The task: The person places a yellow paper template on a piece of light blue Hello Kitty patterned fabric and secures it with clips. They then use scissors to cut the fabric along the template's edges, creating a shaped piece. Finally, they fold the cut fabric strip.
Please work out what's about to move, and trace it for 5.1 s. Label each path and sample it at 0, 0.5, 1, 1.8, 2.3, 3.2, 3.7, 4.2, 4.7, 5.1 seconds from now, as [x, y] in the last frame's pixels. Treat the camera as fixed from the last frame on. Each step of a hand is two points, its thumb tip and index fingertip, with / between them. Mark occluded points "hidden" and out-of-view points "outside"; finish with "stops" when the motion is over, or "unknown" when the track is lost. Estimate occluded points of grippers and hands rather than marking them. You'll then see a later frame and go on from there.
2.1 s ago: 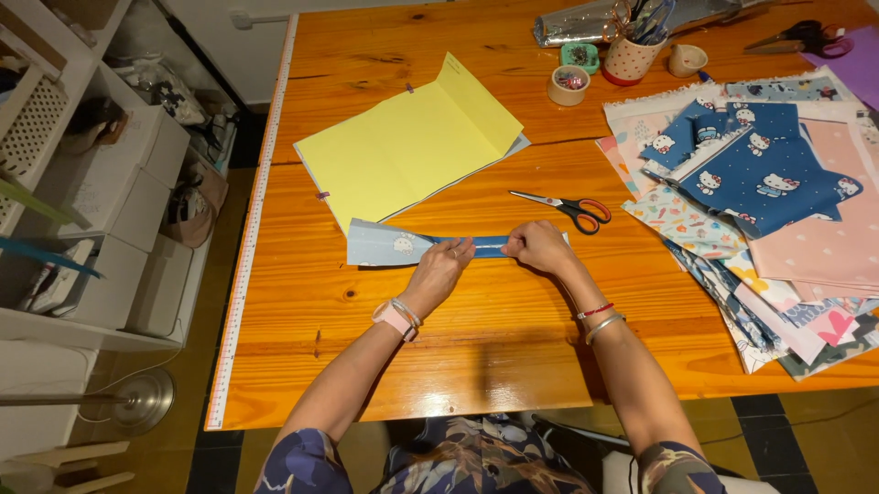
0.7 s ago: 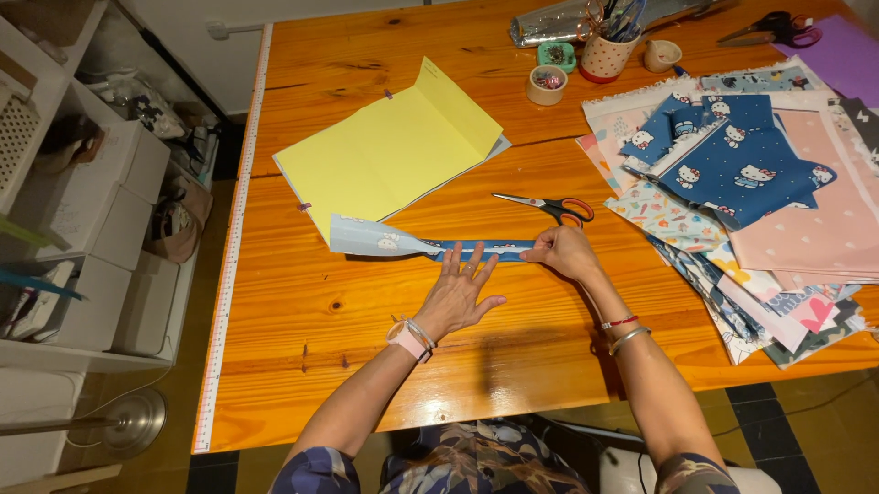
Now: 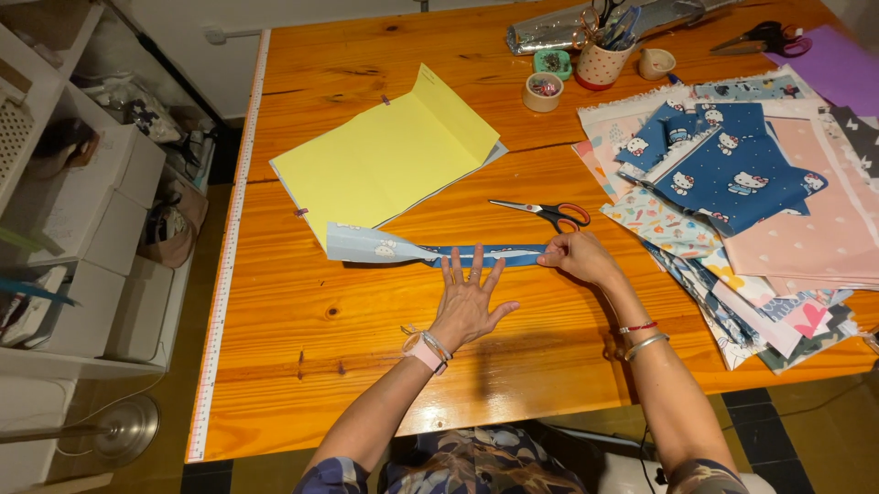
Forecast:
blue Hello Kitty fabric strip: [442, 254] [441, 253] [439, 256] [441, 245] [441, 246] [420, 276] [416, 269] [412, 266] [418, 264] [415, 259]
left hand: [520, 304]/[502, 260] [520, 304]/[503, 261] [513, 290]/[504, 261] [502, 247]/[491, 252] [506, 251]/[497, 250] [480, 277]/[487, 254] [466, 261]/[475, 255] [445, 264]/[446, 265] [422, 277]/[437, 262] [476, 269]/[488, 258]
right hand: [540, 262]/[549, 264] [537, 260]/[529, 232] [540, 263]/[511, 251] [533, 250]/[535, 248] [518, 249]/[517, 245] [506, 259]/[494, 242] [485, 280]/[481, 248] [487, 264]/[479, 254] [513, 262]/[485, 254] [503, 261]/[483, 253]

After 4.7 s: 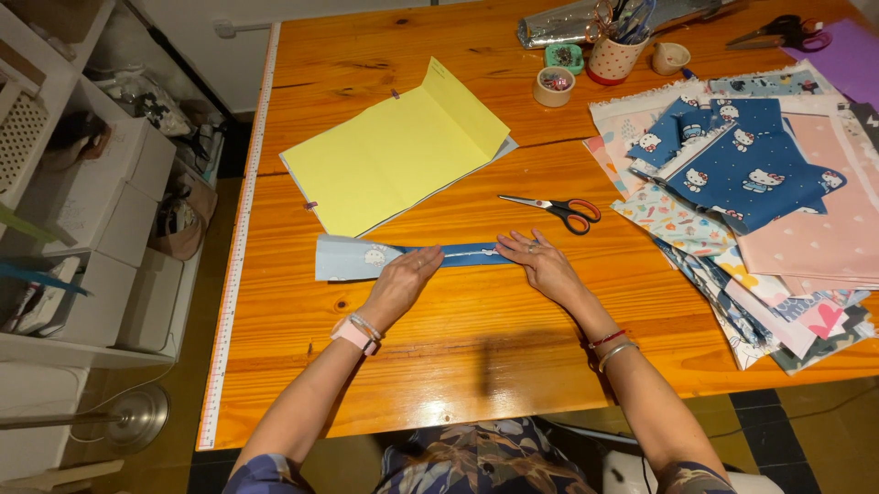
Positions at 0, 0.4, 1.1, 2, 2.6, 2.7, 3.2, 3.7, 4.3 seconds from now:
blue Hello Kitty fabric strip: [426, 257] [422, 252] [426, 244] [430, 242] [415, 232] [413, 238] [410, 241] [419, 244] [417, 243]
small round cup of sewing clips: [554, 86] [554, 86] [554, 86] [554, 86] [554, 86] [553, 79] [548, 134] [539, 166] [539, 166]
left hand: [430, 270]/[445, 255] [483, 262]/[496, 251] [490, 254]/[490, 251] [496, 241]/[489, 242] [482, 215]/[485, 225] [481, 219]/[483, 230] [473, 226]/[474, 233] [484, 239]/[482, 248] [485, 236]/[485, 244]
right hand: [520, 256]/[492, 248] [511, 254]/[490, 246] [520, 250]/[523, 251] [523, 240]/[522, 235] [533, 141]/[532, 127] [550, 131]/[548, 94] [549, 147]/[545, 146] [535, 163]/[534, 163] [506, 223]/[495, 220]

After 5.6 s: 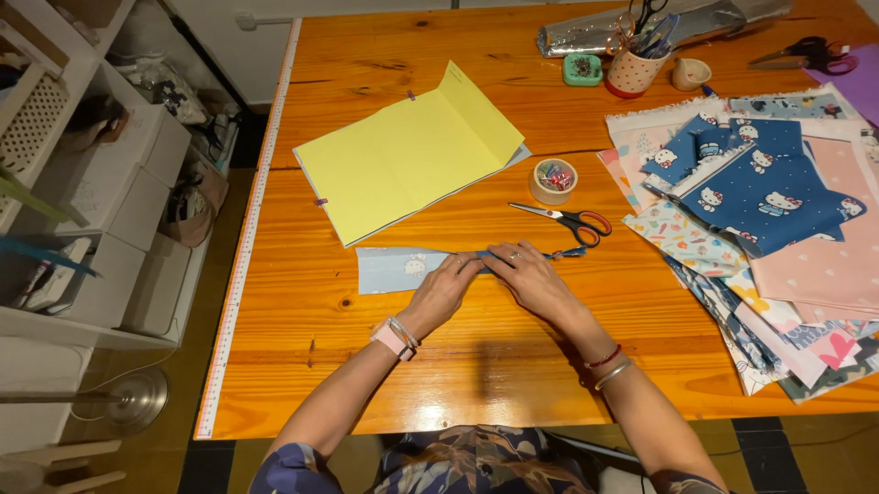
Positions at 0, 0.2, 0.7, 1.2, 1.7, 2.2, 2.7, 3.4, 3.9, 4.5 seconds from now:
left hand: [469, 275]/[481, 268] [471, 269]/[469, 273] [470, 262]/[464, 268] [436, 266]/[426, 273] [411, 269]/[394, 277] [381, 272]/[369, 281] [385, 274]/[367, 276] [378, 273]/[364, 279] [379, 266]/[376, 241] [458, 264]/[473, 252]
right hand: [496, 276]/[484, 259] [493, 273]/[486, 261] [467, 305]/[468, 264] [465, 313]/[464, 261] [458, 308]/[454, 266] [459, 307]/[454, 267] [435, 308]/[438, 265] [403, 309]/[408, 266] [461, 289]/[459, 260] [496, 269]/[476, 254]

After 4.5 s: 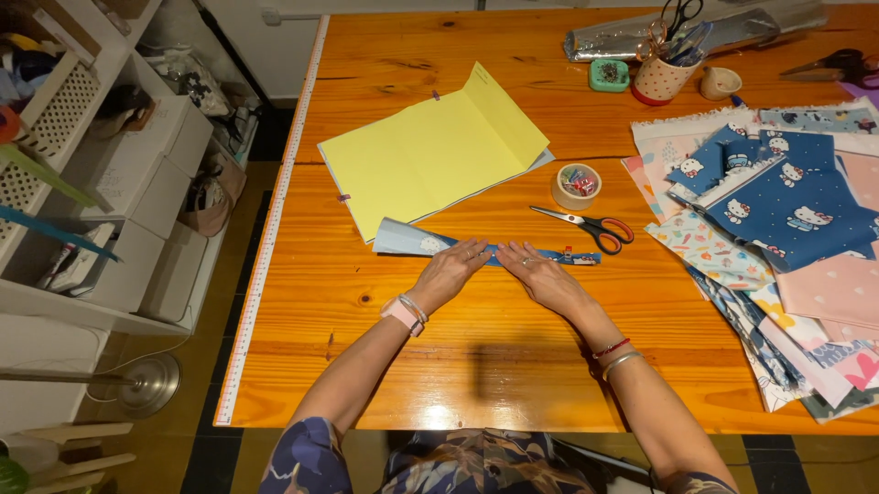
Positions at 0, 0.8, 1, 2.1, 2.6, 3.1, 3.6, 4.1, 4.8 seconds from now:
blue Hello Kitty fabric strip: [492, 254] [494, 247] [496, 248] [498, 248] [499, 248] [497, 250] [504, 252] [509, 253] [513, 250]
left hand: [477, 263]/[492, 252] [490, 241]/[481, 250] [500, 240]/[485, 245] [495, 248]/[497, 245] [490, 245]/[493, 249] [490, 248]/[493, 252] [496, 248]/[500, 252] [489, 247]/[484, 249] [464, 247]/[455, 251]
right hand: [515, 269]/[495, 254] [523, 244]/[526, 248] [516, 240]/[524, 245] [516, 272]/[524, 243] [512, 261]/[514, 243] [591, 177]/[589, 175] [516, 242]/[515, 236] [526, 253]/[522, 249] [483, 267]/[472, 239]

